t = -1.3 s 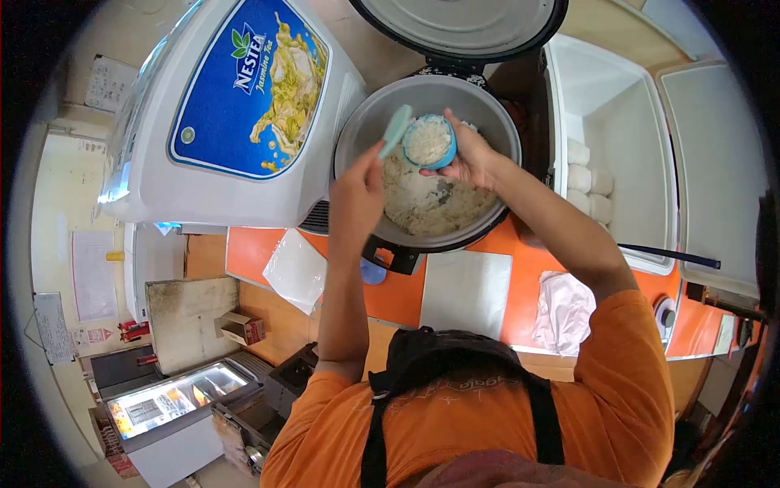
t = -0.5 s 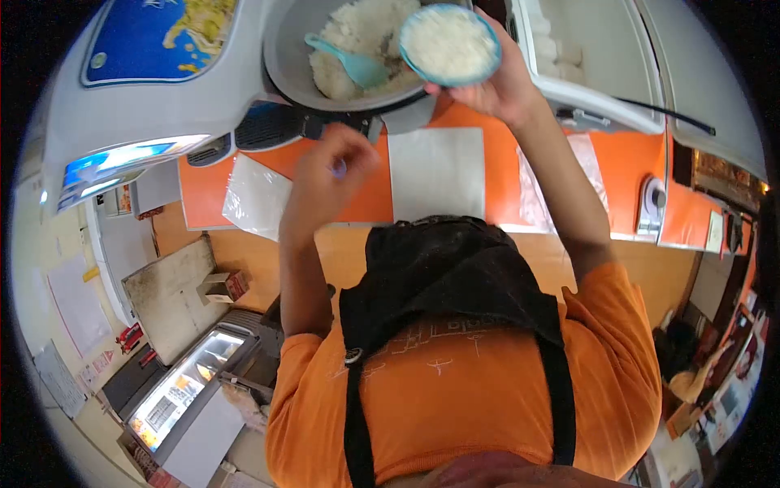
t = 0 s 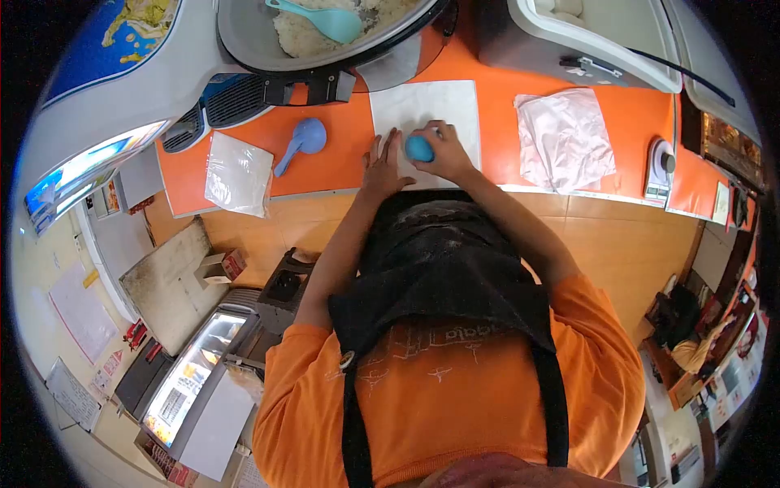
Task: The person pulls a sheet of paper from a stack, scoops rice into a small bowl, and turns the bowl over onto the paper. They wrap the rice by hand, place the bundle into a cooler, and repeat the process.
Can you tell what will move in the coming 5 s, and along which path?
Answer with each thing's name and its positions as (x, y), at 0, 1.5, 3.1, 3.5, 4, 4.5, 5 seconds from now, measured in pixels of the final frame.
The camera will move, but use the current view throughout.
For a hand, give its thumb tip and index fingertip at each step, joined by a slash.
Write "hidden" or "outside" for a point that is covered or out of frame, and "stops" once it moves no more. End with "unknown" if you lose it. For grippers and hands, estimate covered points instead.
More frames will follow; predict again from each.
small blue bowl: (420, 148) hidden (504, 140) stops
left hand: (413, 182)/(398, 134) (411, 184)/(395, 134) (410, 181)/(387, 133) (411, 184)/(391, 135) (419, 186)/(412, 163) (422, 180)/(421, 178) (421, 181)/(412, 180)
right hand: (418, 163)/(416, 132) (428, 363)/(425, 323) (527, 221)/(524, 209) (486, 191)/(484, 181) (462, 170)/(463, 167) (445, 212)/(437, 193) (465, 175)/(465, 170)

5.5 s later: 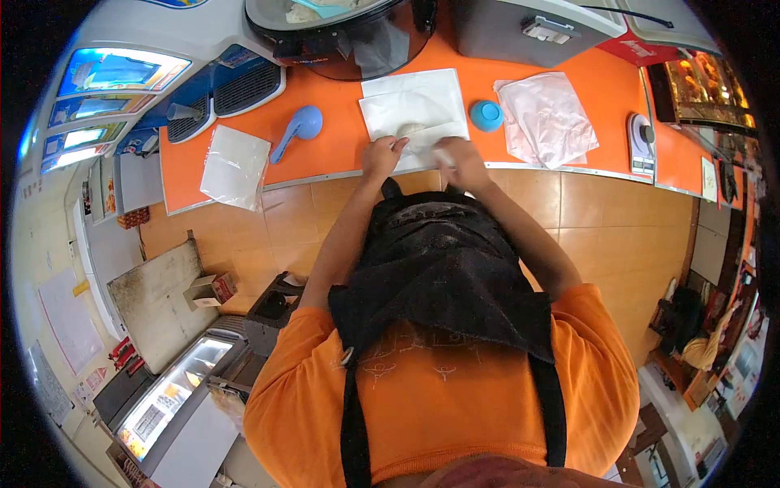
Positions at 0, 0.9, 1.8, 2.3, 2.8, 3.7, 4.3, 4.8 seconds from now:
white wrapping paper sheet: (412, 121) (415, 114) (417, 127) (414, 140) (401, 141) (416, 137) stops
left hand: (408, 140)/(394, 148) (395, 106)/(389, 94) (409, 151)/(412, 151) (401, 156)/(403, 156) (369, 123)/(365, 125) (398, 139)/(394, 135) (401, 142)/(396, 140) (398, 134)/(391, 127)
right hand: (442, 155)/(445, 139) (428, 175)/(416, 141) (447, 126)/(446, 115) (432, 143)/(422, 134) (428, 160)/(422, 147) (436, 140)/(438, 132) (436, 143)/(439, 142) (431, 131)/(437, 124)

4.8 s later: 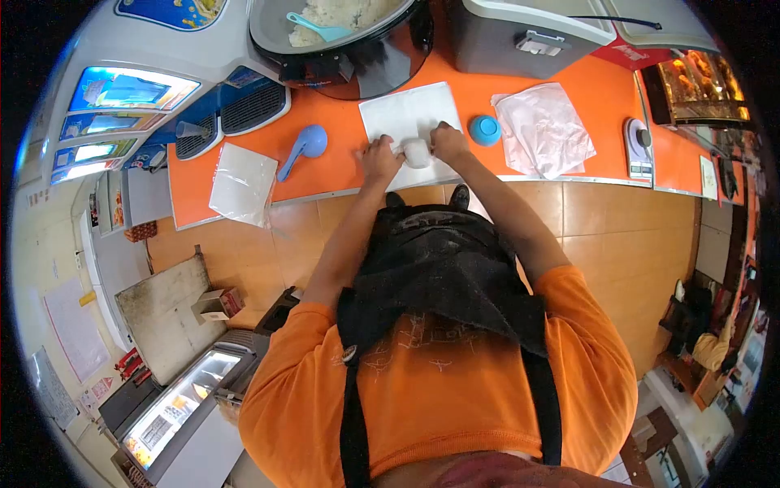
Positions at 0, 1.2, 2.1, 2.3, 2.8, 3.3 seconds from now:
white wrapping paper sheet: (417, 152) (379, 148) outside outside outside hidden
molded portion of rice: (417, 152) (377, 147) outside outside outside hidden
left hand: (401, 152)/(393, 145) (362, 158)/(357, 148) unknown
right hand: (432, 147)/(437, 141) (383, 137)/(380, 136) outside outside outside (456, 73)/(450, 76)

